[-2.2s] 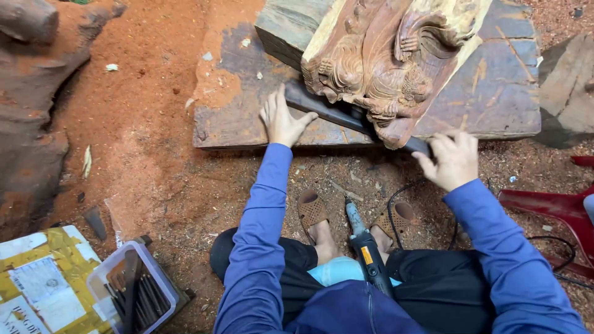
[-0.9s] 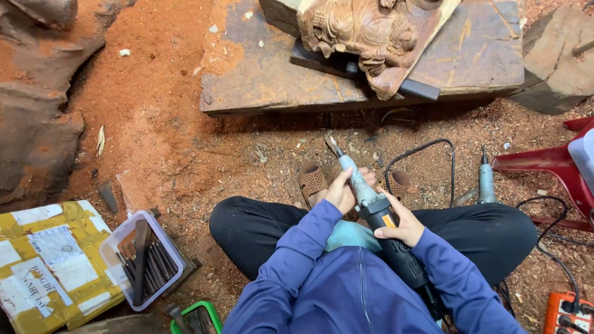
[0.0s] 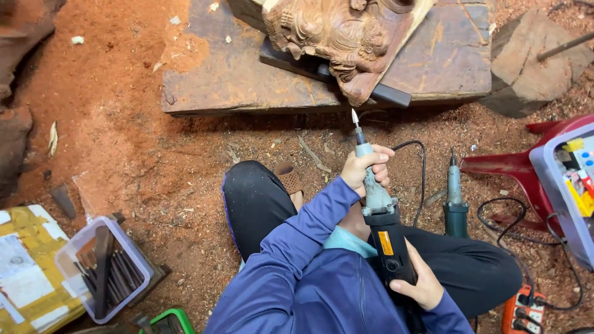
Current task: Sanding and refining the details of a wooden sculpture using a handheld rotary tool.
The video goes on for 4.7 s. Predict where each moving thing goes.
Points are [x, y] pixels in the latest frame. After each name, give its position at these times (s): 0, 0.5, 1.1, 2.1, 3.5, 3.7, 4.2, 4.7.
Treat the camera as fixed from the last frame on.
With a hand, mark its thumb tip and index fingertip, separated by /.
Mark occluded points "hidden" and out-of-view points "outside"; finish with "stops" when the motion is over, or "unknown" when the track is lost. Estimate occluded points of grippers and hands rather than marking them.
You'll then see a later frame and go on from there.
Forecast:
black and grey rotary grinder with orange label: [382, 221] [374, 187] [365, 183] [376, 183] [395, 190] [395, 191] [397, 195] [402, 200]
left hand: [387, 158]/[392, 154] [366, 116]/[372, 101] [368, 121]/[373, 101] [375, 120]/[374, 100] [389, 127]/[391, 111] [391, 128]/[393, 111] [394, 130]/[396, 114] [402, 134]/[404, 118]
right hand: [392, 281]/[398, 235] [393, 255]/[415, 198] [380, 252]/[405, 198] [395, 250]/[412, 195] [416, 257]/[428, 200] [416, 259]/[429, 200] [419, 263]/[433, 205] [424, 270]/[439, 211]

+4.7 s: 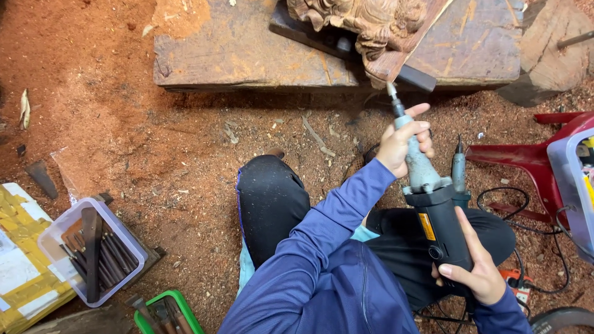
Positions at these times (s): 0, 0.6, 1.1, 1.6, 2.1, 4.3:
black and grey rotary grinder with orange label: [430, 199] [364, 182] [361, 180] [368, 184] [358, 181] [388, 215]
left hand: [427, 125]/[429, 107] [377, 118]/[381, 95] [378, 116]/[381, 95] [383, 121]/[383, 96] [382, 120]/[378, 94] [403, 166]/[406, 161]
right hand: [442, 267]/[459, 208] [351, 229]/[375, 193] [345, 228]/[364, 195] [352, 235]/[364, 207] [344, 217]/[350, 206] unknown

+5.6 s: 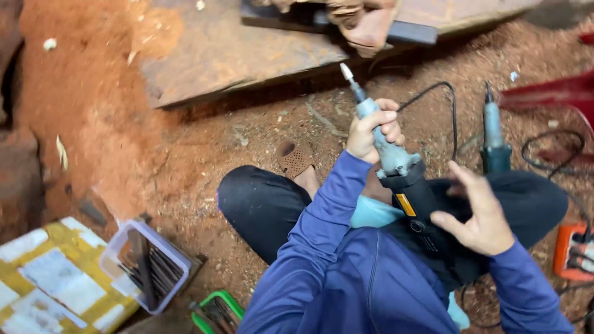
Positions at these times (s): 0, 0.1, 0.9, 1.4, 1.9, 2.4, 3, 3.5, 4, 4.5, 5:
black and grey rotary grinder with orange label: [403, 178] [403, 172] [369, 160] [367, 160] [364, 160] [366, 162] [406, 167] [383, 158] [377, 159] stops
left hand: [394, 115]/[394, 110] [392, 107]/[392, 97] [367, 82]/[377, 55] [367, 84]/[377, 56] [367, 85]/[377, 58] [368, 88]/[376, 58] [399, 86]/[394, 54] [377, 86]/[375, 55] stops
right hand: [432, 218]/[447, 169] [427, 227]/[432, 169] [372, 205]/[372, 190] [371, 206]/[370, 192] [366, 206]/[366, 190] [369, 209]/[368, 192] [426, 215]/[412, 198] [394, 202]/[389, 190] [384, 198]/[382, 190] stops

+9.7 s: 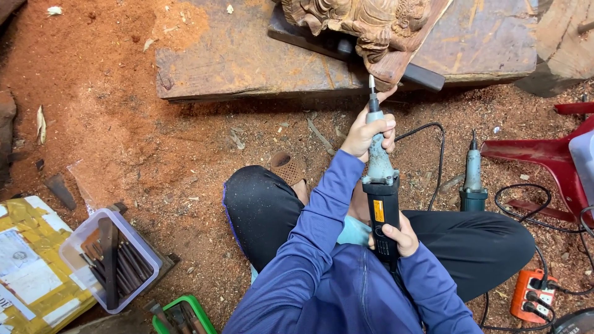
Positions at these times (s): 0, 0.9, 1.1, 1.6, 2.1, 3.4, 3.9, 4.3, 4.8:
left hand: [394, 124]/[396, 89] [384, 122]/[387, 90] [385, 121]/[386, 89] [387, 123]/[387, 89] [388, 125]/[388, 88] [383, 122]/[387, 90] [397, 130]/[401, 93] [395, 124]/[398, 120] [391, 123]/[387, 123]
right hand: [384, 228]/[377, 216] [371, 218]/[371, 210] [371, 217]/[371, 211] [374, 218]/[373, 213] [375, 219]/[374, 212] [368, 215]/[366, 210] [384, 227]/[383, 220] [389, 224]/[391, 215] [374, 204]/[379, 193]

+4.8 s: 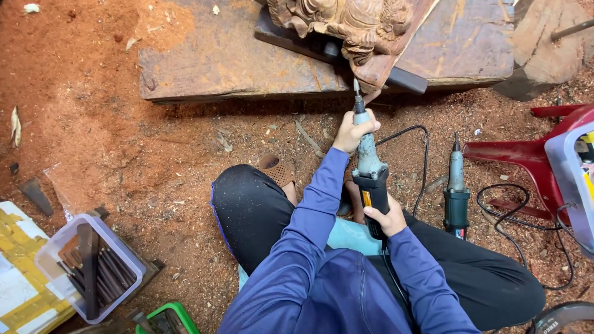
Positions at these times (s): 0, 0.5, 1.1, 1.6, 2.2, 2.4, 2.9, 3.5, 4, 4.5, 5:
black and grey rotary grinder with orange label: [371, 180] [372, 181] [374, 183] [378, 186] [375, 185] [375, 187] [378, 188] [389, 189] [401, 195] stops
left hand: [380, 126]/[376, 126] [381, 129]/[378, 128] [385, 130]/[384, 129] [390, 134]/[389, 134] [387, 132]/[385, 130] [387, 130]/[385, 130] [393, 135]/[390, 134] [391, 120]/[389, 127] [407, 126]/[407, 135] stops
right hand: [364, 207]/[369, 196] [364, 207]/[369, 196] [366, 211]/[372, 198] [369, 216]/[374, 204] [362, 217]/[366, 206] [361, 219]/[366, 206] [365, 222]/[369, 211] [388, 226]/[392, 222] [397, 232]/[400, 232] [398, 232]/[396, 230] [399, 230]/[395, 226]

